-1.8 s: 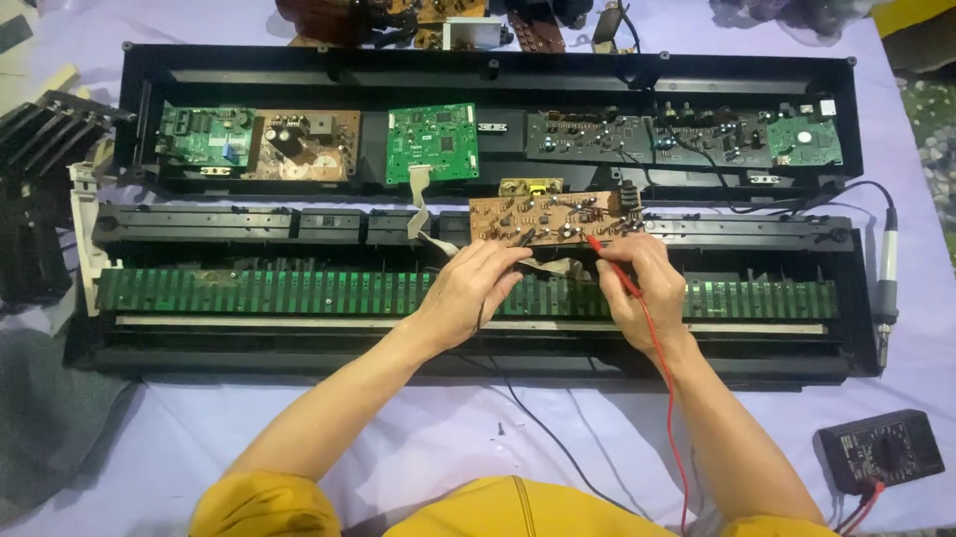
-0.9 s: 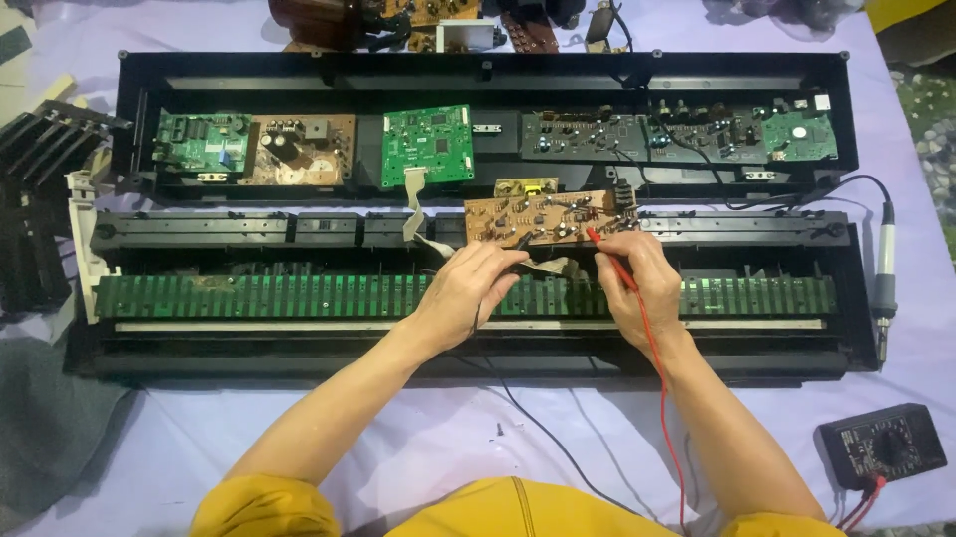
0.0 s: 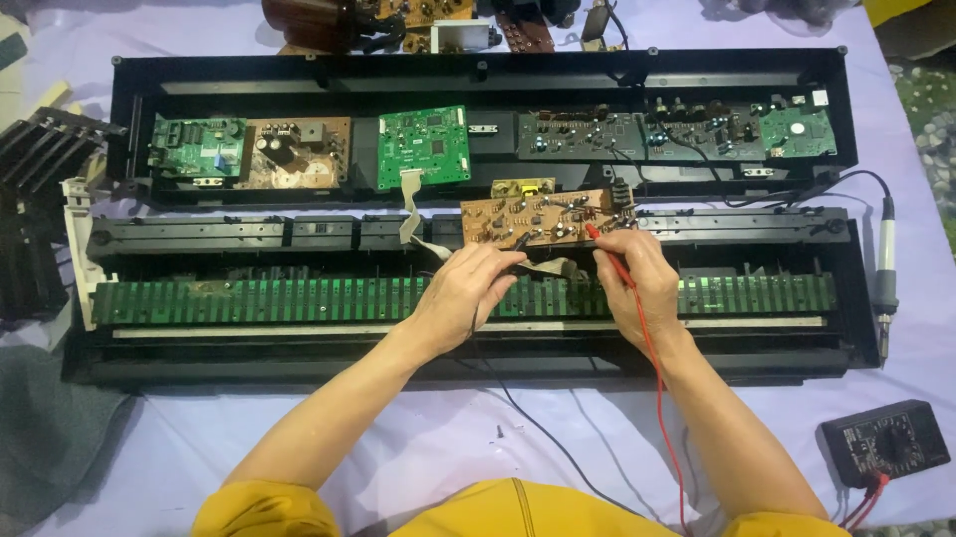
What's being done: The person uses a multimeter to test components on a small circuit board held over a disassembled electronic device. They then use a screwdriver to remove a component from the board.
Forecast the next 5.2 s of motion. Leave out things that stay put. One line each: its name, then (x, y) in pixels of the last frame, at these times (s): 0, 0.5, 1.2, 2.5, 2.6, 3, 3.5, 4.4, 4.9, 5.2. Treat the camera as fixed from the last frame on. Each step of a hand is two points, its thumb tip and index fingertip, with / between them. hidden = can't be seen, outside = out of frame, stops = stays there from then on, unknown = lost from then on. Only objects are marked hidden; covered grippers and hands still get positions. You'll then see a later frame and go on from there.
black multimeter probe: (515, 248) (515, 248) (517, 248) (517, 249) (517, 249) (516, 245) (484, 243) (494, 244) (498, 241) (502, 248)
left hand: (516, 276)/(524, 257) (516, 275)/(526, 256) (517, 276)/(526, 257) (517, 276)/(527, 257) (517, 276)/(527, 257) (516, 275)/(526, 255) (500, 257)/(502, 248) (505, 261)/(508, 253) (509, 266)/(512, 249) (513, 269)/(516, 253)

